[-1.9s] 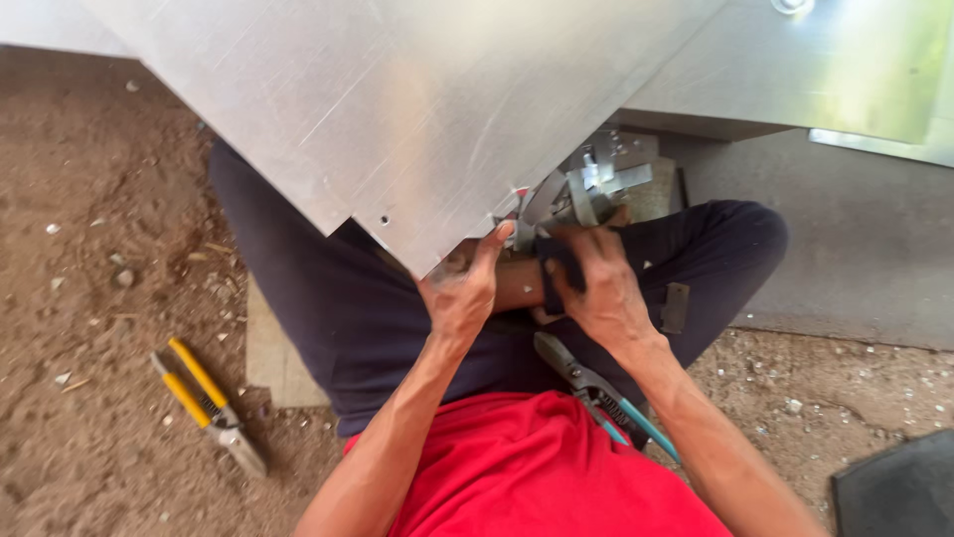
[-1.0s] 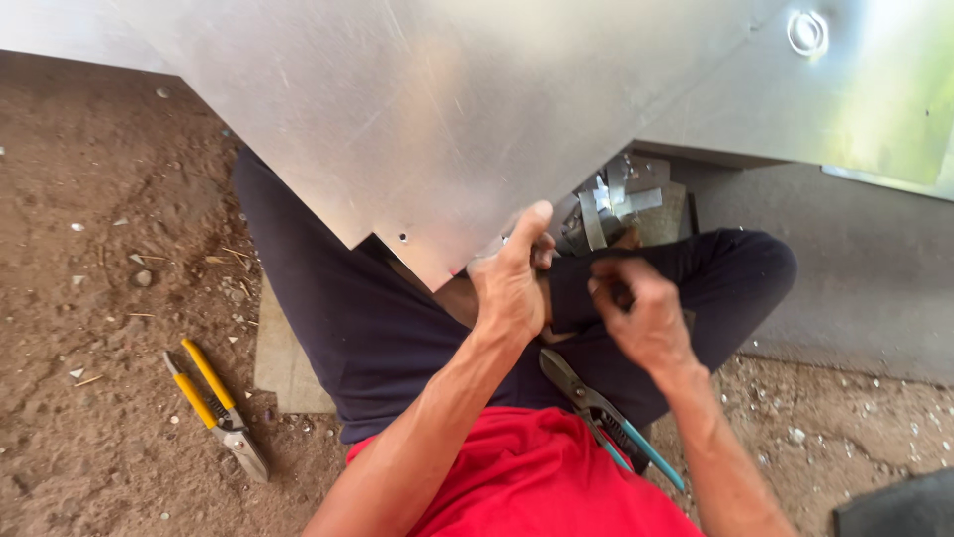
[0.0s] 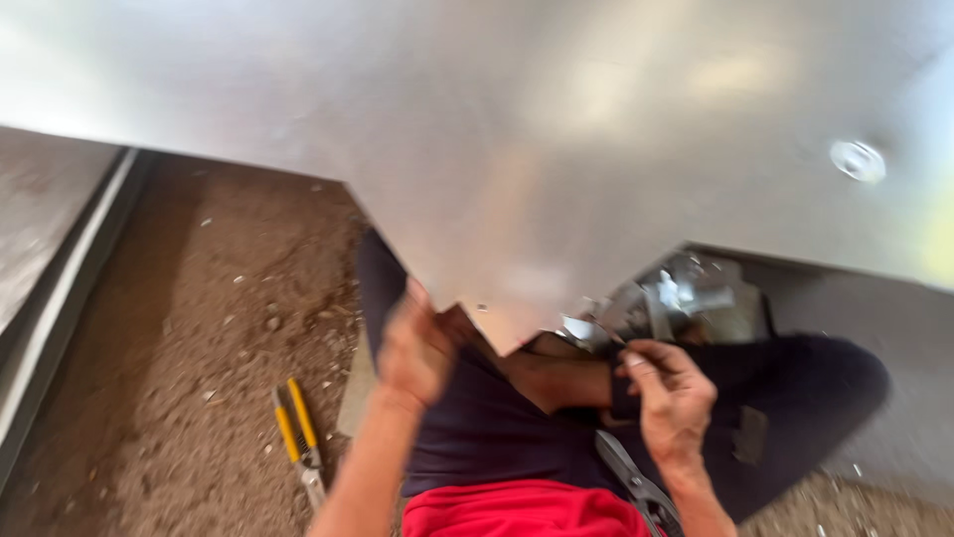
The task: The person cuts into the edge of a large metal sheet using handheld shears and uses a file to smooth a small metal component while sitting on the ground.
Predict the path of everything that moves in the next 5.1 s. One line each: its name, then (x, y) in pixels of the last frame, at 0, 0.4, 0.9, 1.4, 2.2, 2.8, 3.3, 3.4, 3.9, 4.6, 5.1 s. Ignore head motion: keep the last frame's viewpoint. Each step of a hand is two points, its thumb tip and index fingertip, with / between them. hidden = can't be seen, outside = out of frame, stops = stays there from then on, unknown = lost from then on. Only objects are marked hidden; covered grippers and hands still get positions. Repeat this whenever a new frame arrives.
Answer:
large metal sheet: (574, 127) (564, 167) (795, 181) (930, 208) (601, 221) (611, 184) (589, 183) (583, 181) (604, 194) (611, 207) (618, 211)
small dark notched metal plate: (750, 436) (750, 436) (750, 436) (750, 436) (734, 418) (723, 406) (791, 292) (782, 310) (789, 340) (802, 388) (833, 415)
left hand: (440, 297)/(457, 282) (685, 444)/(689, 436) (569, 147)/(554, 133) outside/(777, 19) (565, 386)/(567, 387) (637, 349)/(668, 300) (632, 335)/(713, 308) (627, 337)/(703, 306) (636, 324)/(712, 292) (637, 335)/(727, 295) (647, 320)/(729, 305)
right hand: (631, 364)/(628, 353) (551, 451)/(547, 437) (597, 309)/(588, 303) (830, 441)/(822, 444) outside (713, 422)/(735, 426) (804, 312)/(800, 304) (800, 339)/(782, 327) (766, 366)/(763, 358) (774, 373)/(786, 368) (853, 422)/(827, 397)

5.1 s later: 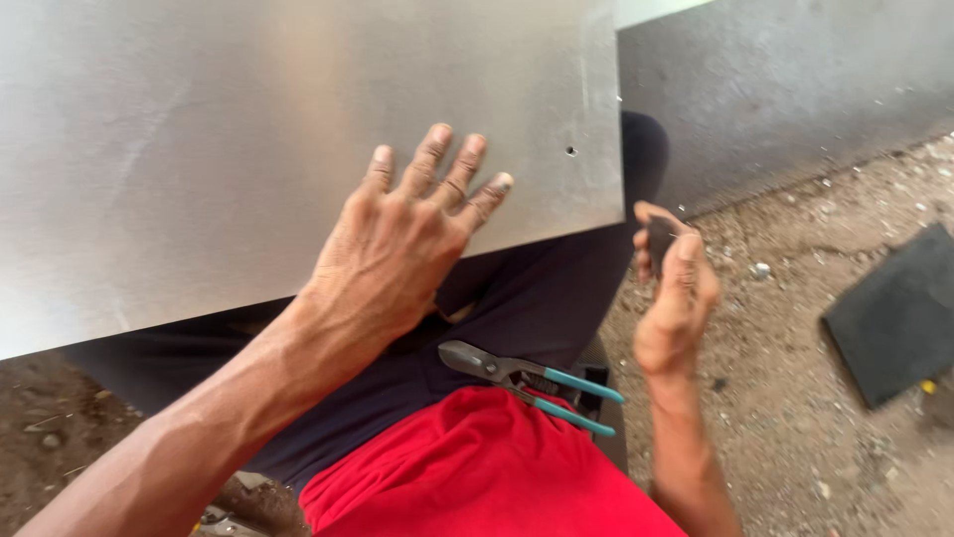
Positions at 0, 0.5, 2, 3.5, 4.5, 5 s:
large metal sheet: (306, 142) (298, 156) (255, 241) (314, 179) (350, 170) (333, 166)
teal-handled shears: (526, 380) (526, 380) (599, 323) (553, 319) (549, 291) (549, 271)
small dark notched metal plate: (660, 243) (633, 236) (608, 236) stops
left hand: (435, 250)/(509, 180) (443, 254)/(513, 187) (285, 358)/(265, 336) (478, 223)/(490, 219) (498, 239)/(499, 226) (496, 247)/(503, 242)
right hand: (680, 241)/(653, 217) (617, 241)/(629, 216) (624, 372)/(610, 350) (550, 407)/(513, 346) (532, 347)/(517, 333) (522, 328)/(512, 317)

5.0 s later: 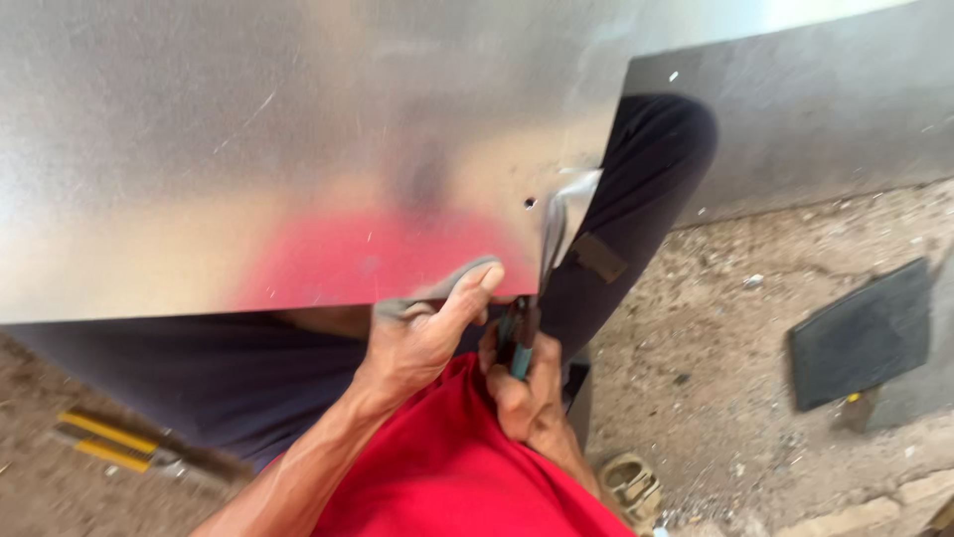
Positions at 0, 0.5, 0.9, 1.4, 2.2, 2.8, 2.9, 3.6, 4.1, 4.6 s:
large metal sheet: (306, 157) (251, 150) (178, 163) (174, 126) (427, 114) (185, 221) (178, 254) (204, 267) (204, 249) (202, 255)
teal-handled shears: (534, 298) (570, 291) (537, 341) (588, 338) (595, 301) (559, 368) (564, 360) (447, 332) (435, 326) (480, 342)
left hand: (486, 282)/(493, 274) (471, 306)/(482, 295) (473, 294)/(484, 285) (400, 284)/(416, 279) (622, 246)/(620, 228) (376, 331)/(376, 320) (283, 358)/(287, 346) (290, 398)/(255, 339) (294, 411)/(257, 315) (300, 403)/(307, 379)
right hand: (499, 372)/(489, 351) (556, 361)/(556, 340) (512, 407)/(510, 400) (550, 394)/(539, 380) (540, 378)/(527, 347) (566, 412)/(559, 398) (586, 420)/(567, 384) (509, 395)/(472, 355) (499, 379)/(486, 363) (539, 389)/(538, 381)

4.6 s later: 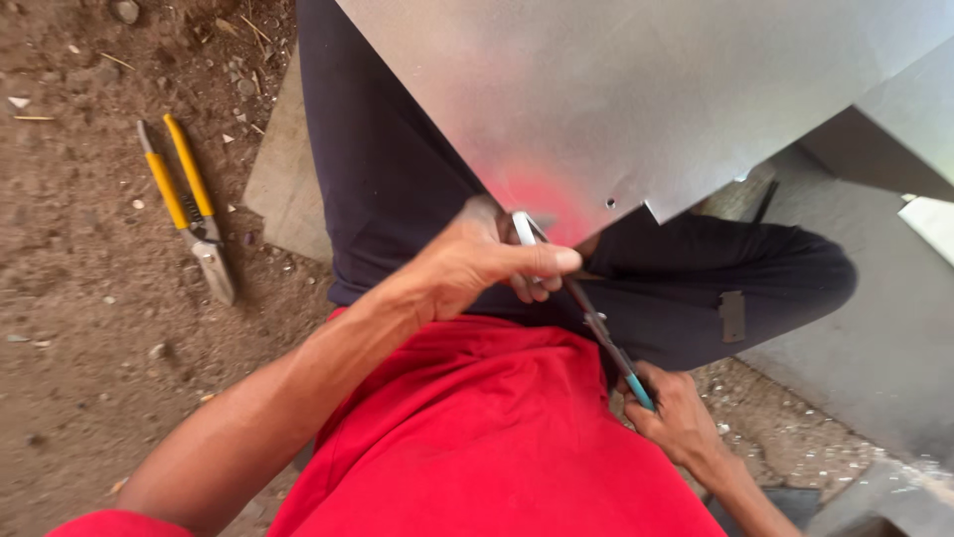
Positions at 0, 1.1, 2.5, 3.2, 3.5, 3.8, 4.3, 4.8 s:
large metal sheet: (619, 92) (680, 33) (679, 79) (744, 111) (721, 102) (722, 95) (730, 108) (692, 76)
teal-handled shears: (599, 331) (672, 332) (671, 335) (717, 342) (713, 363) (700, 357) (721, 327) (644, 376)
left hand: (559, 259)/(554, 247) (745, 232)/(735, 230) (722, 221)/(707, 221) (778, 276)/(770, 272) (761, 264)/(754, 259) (752, 262)/(744, 254) (766, 282)/(771, 273) (815, 318)/(783, 312)
right hand: (632, 400)/(629, 394) (629, 392)/(617, 334) (662, 405)/(646, 379) (668, 398)/(665, 375) (706, 434)/(688, 391) (690, 424)/(676, 407) (648, 374)/(648, 338) (600, 427)/(590, 408)

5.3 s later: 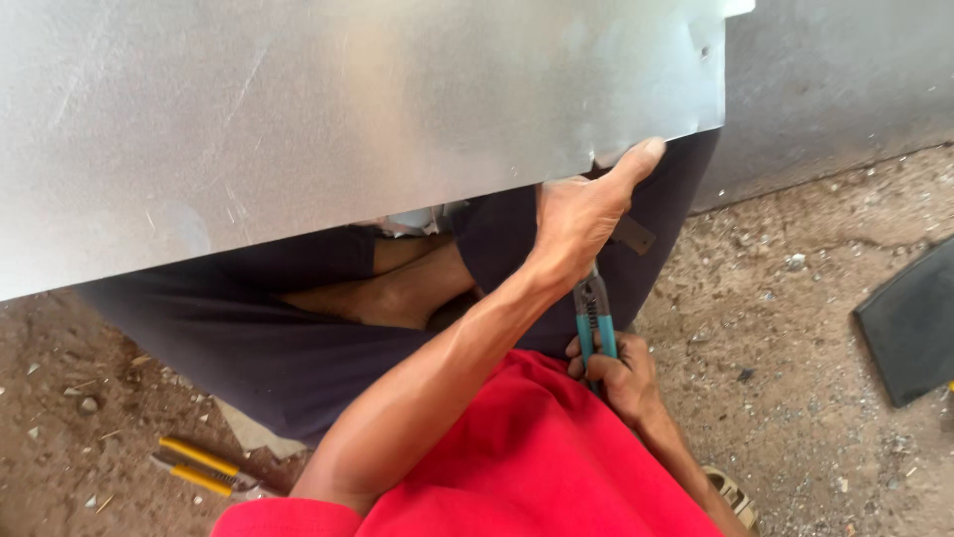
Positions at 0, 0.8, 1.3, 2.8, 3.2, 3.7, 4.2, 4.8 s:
large metal sheet: (335, 112) (327, 103) (336, 133) (325, 133) (352, 142) (333, 157) (217, 227) (185, 261)
teal-handled shears: (593, 313) (613, 303) (538, 259) (632, 193) (643, 216) (610, 230) (516, 266) (384, 286)
left hand: (647, 167)/(607, 204) (186, 214)/(232, 220) (399, 195)/(420, 187) (565, 99)/(567, 103) (598, 142)/(590, 132) (306, 282)/(292, 230) (297, 271)/(302, 243) (269, 293)/(288, 278)
right hand: (594, 363)/(574, 354) (597, 371)/(584, 359) (586, 333)/(554, 294) (666, 260)/(663, 246) (633, 300)/(616, 280) (614, 299)/(604, 285) (557, 312)/(538, 310) (498, 309)/(463, 286)

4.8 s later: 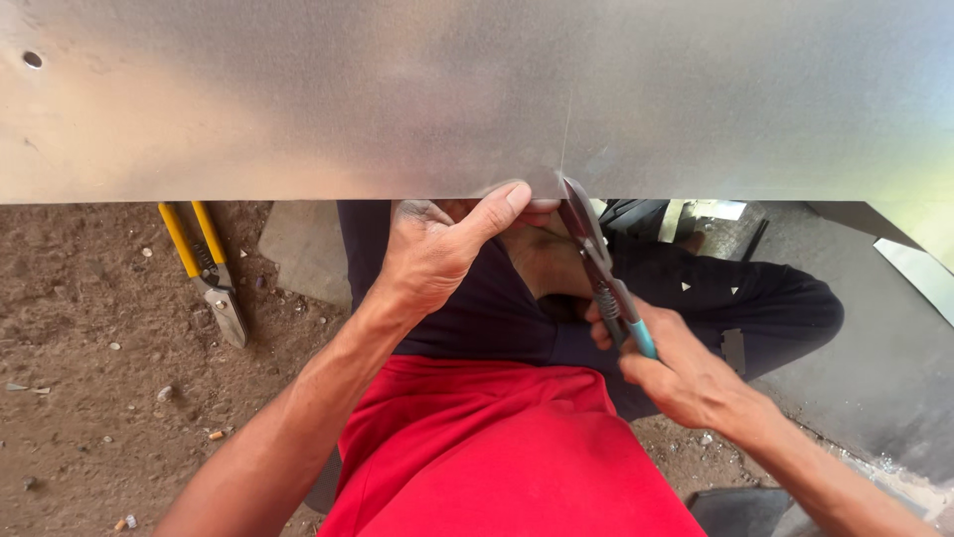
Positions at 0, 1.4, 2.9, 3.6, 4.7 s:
large metal sheet: (477, 100) (554, 65) (617, 38) (628, 34) (638, 46)
teal-handled shears: (608, 280) (693, 348) (683, 438) stops
small dark notched metal plate: (733, 351) (733, 351) (733, 351) (689, 360) (797, 335)
left hand: (518, 196)/(531, 195) (644, 259)/(642, 267) (234, 185)/(230, 186) (535, 223)/(520, 240) (642, 270)/(622, 275)
right hand: (629, 365)/(595, 315) (684, 392)/(709, 362) (729, 246)/(711, 263) (690, 357)/(711, 353) (832, 358)/(806, 324)

